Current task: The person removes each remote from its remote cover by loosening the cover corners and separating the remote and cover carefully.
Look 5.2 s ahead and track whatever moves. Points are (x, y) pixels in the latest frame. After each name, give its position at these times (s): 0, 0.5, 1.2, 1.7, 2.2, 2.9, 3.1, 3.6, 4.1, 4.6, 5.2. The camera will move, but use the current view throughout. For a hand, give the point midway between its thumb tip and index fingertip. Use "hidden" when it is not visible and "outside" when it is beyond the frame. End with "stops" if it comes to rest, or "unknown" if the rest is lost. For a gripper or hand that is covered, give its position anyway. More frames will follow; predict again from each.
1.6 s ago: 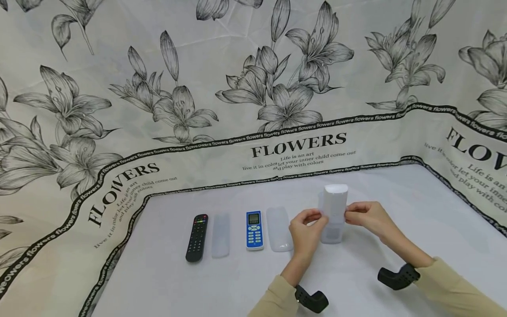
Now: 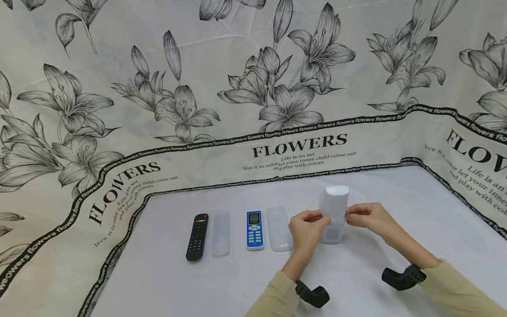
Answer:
left hand: (333, 215) (332, 215) (331, 215) (331, 217) (331, 218) (330, 222) (330, 224) (330, 225) stops
right hand: (351, 214) (351, 214) (351, 214) (350, 217) (350, 218) (350, 222) (351, 222) (351, 223) (350, 224) stops

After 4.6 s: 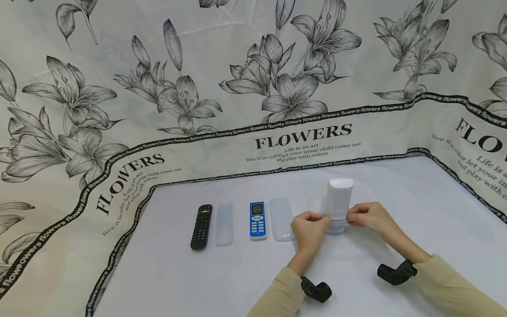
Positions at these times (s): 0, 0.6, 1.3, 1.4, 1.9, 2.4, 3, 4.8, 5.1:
white remote control: (338, 205) (338, 205) (339, 205) (339, 205) (340, 206) (343, 213) (345, 217) (352, 225) (351, 243)

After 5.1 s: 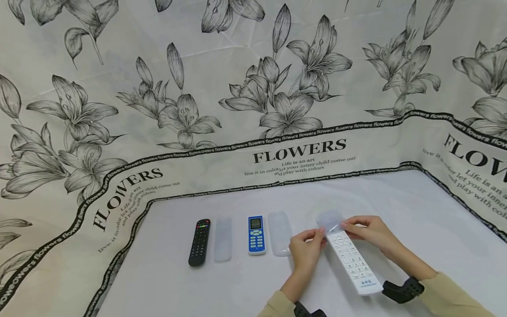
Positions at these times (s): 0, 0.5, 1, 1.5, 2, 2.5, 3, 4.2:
white remote control: (349, 257) (340, 253) (337, 247) (337, 245) (332, 239) stops
translucent silicone remote cover: (331, 222) (331, 218) (334, 221) (334, 220) (330, 214) stops
left hand: (330, 230) (327, 223) (330, 225) (340, 237) (334, 230) stops
right hand: (348, 224) (348, 221) (349, 224) (349, 220) (349, 211) (341, 199) (339, 197) (337, 193)

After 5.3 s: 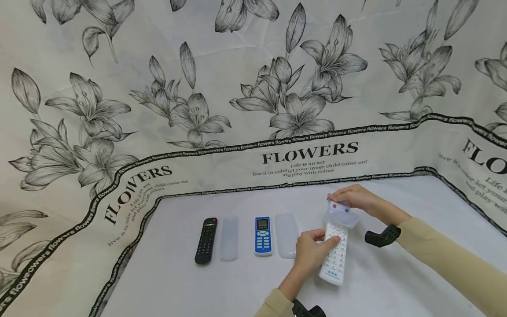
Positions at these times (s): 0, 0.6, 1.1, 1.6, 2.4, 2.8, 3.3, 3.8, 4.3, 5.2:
white remote control: (336, 241) (336, 243) (336, 245) (331, 239) (329, 239) (330, 240) (333, 244) (333, 247) (324, 246) (329, 247)
translucent silicone remote cover: (341, 214) (341, 215) (340, 216) (330, 211) (328, 207) (329, 208) (332, 210) (330, 214) (329, 216) (335, 216)
left hand: (342, 234) (343, 236) (342, 238) (339, 231) (336, 231) (336, 232) (339, 237) (338, 240) (330, 238) (335, 238)

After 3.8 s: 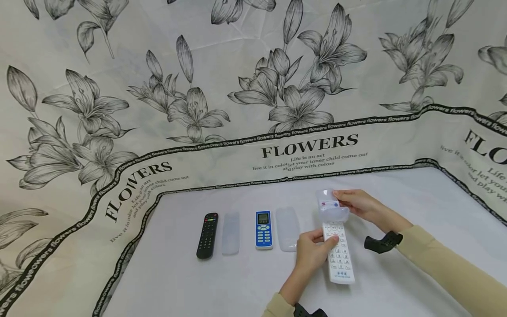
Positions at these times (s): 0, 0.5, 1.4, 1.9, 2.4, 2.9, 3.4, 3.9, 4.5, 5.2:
white remote control: (336, 240) (327, 240) (332, 240) (337, 241) (332, 237) (329, 229) (329, 232) (331, 237) (328, 234) (327, 238)
left hand: (341, 233) (333, 231) (338, 231) (342, 233) (337, 228) (335, 221) (335, 224) (337, 228) stops

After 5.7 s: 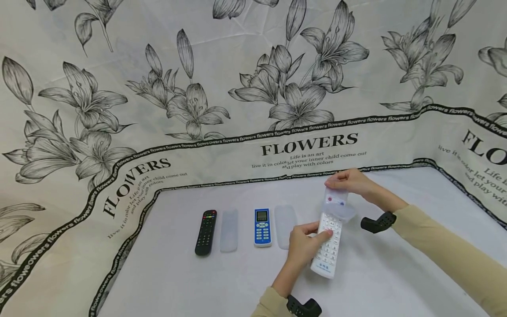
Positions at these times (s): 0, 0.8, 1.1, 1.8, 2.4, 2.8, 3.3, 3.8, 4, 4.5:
white remote control: (330, 234) (331, 237) (332, 238) (327, 228) (329, 229) (332, 234) (333, 233) (334, 237) (335, 239) (337, 241)
translucent silicone remote cover: (338, 203) (337, 202) (338, 203) (326, 191) (327, 192) (329, 194) (331, 193) (333, 195) stops

